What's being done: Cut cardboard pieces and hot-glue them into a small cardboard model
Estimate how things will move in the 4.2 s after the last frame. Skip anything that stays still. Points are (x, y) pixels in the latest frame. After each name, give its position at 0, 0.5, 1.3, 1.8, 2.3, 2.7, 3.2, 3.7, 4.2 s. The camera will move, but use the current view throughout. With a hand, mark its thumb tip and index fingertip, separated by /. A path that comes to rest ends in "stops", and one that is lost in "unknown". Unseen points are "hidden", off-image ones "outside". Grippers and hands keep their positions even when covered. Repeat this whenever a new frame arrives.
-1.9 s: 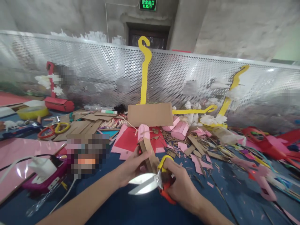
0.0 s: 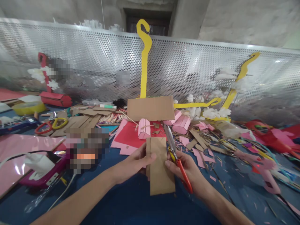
red and yellow handled scissors: (175, 156) (176, 156) (175, 155) (175, 154) (175, 154) (175, 154) (176, 154) (180, 149) (165, 158)
wide brown cardboard piece: (161, 166) (162, 165) (162, 166) (162, 165) (163, 165) (163, 165) (163, 165) (144, 130) (132, 121)
narrow layered cardboard strip: (148, 157) (148, 157) (149, 157) (148, 157) (149, 157) (149, 158) (148, 158) (131, 136) (130, 133)
left hand: (157, 154)/(160, 146) (158, 155)/(159, 146) (158, 156)/(159, 144) (158, 155)/(158, 143) (158, 156)/(158, 142) (158, 157)/(157, 144) (158, 156)/(157, 143) (137, 131)/(137, 129) (130, 129)/(127, 128)
right hand: (165, 161)/(169, 164) (165, 161)/(169, 163) (165, 161)/(169, 163) (165, 161)/(169, 162) (165, 160)/(169, 162) (166, 160)/(169, 162) (166, 159)/(169, 161) (173, 153)/(170, 151) (162, 174)/(161, 164)

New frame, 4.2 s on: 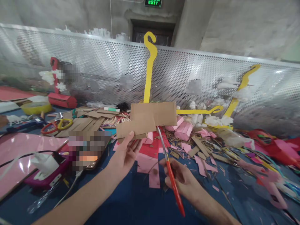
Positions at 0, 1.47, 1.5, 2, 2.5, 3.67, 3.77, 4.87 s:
red and yellow handled scissors: (168, 164) (162, 165) (162, 165) (163, 164) (178, 155) (177, 164) (176, 165) hidden
wide brown cardboard piece: (136, 126) (143, 132) (143, 132) (144, 131) (158, 123) (152, 142) (152, 142) (149, 151)
narrow layered cardboard strip: (134, 137) (137, 147) (137, 147) (137, 146) (142, 145) hidden hidden hidden
left hand: (134, 133)/(131, 132) (142, 141)/(137, 135) stops
right hand: (165, 181)/(164, 170) (157, 181)/(159, 173) (158, 181)/(159, 173) (160, 177)/(160, 173) (171, 164)/(172, 159) (173, 175)/(180, 171) (173, 176)/(181, 171) unknown

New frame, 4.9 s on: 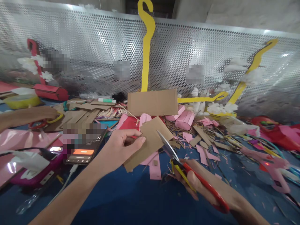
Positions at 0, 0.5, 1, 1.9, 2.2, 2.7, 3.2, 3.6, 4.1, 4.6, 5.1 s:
red and yellow handled scissors: hidden hidden (180, 164) (181, 163) (180, 162) (180, 162) (180, 162) (180, 161) (182, 158) (174, 161) (165, 164)
wide brown cardboard piece: (148, 143) (150, 148) (151, 148) (151, 145) (151, 145) (151, 145) (151, 145) (150, 144) (132, 119) (139, 121) (136, 118)
left hand: (146, 139)/(143, 147) (147, 143)/(142, 154) (148, 143)/(143, 153) (148, 141)/(146, 149) (149, 142)/(146, 150) (149, 142)/(146, 150) (149, 141)/(146, 150) (149, 141)/(147, 148) (129, 120)/(130, 121) (148, 133)/(146, 132) (147, 133)/(147, 137)

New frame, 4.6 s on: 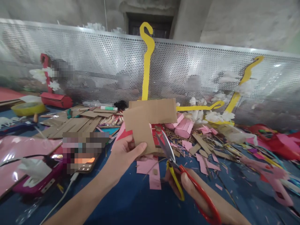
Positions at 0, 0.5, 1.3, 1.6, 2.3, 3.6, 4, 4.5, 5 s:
red and yellow handled scissors: (173, 169) (164, 172) (162, 173) (161, 173) (160, 176) (161, 177) (160, 176) (161, 178) (163, 178)
wide brown cardboard piece: (140, 130) (137, 127) (139, 130) (139, 130) (141, 131) (145, 136) (144, 136) (143, 140) (146, 145)
left hand: (148, 141)/(146, 140) (147, 141)/(147, 145) (152, 145)/(151, 150) (152, 146)/(151, 153) (152, 147)/(150, 155) (157, 157)/(153, 168) (153, 152)/(151, 165) (149, 146)/(147, 160) (156, 153)/(153, 166)

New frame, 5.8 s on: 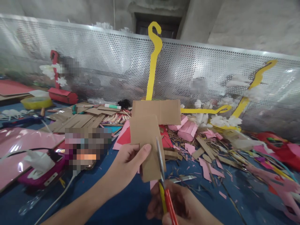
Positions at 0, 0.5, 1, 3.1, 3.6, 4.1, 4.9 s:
red and yellow handled scissors: (164, 184) (163, 184) (171, 188) hidden (164, 185) (164, 184) (164, 182)
wide brown cardboard piece: (149, 148) (147, 148) (153, 157) (147, 161) (145, 162) (150, 167) (148, 166)
left hand: (151, 145)/(150, 165) (151, 145)/(148, 167) (159, 159)/(158, 182) (149, 146)/(143, 163) (150, 145)/(150, 155) (156, 151)/(157, 162) (151, 144)/(149, 158)
right hand: outside/(153, 194) (160, 217)/(153, 196) outside/(151, 179) unknown

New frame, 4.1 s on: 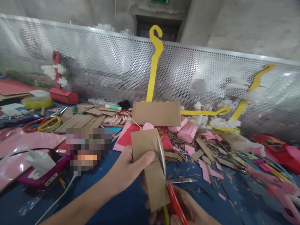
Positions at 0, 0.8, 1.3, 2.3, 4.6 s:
wide brown cardboard piece: (151, 167) (149, 167) (150, 167) (150, 167) (153, 159)
left hand: (157, 152)/(158, 163) (152, 145)/(150, 159) (152, 145)/(152, 155) (152, 145)/(150, 158) (160, 156)/(157, 156)

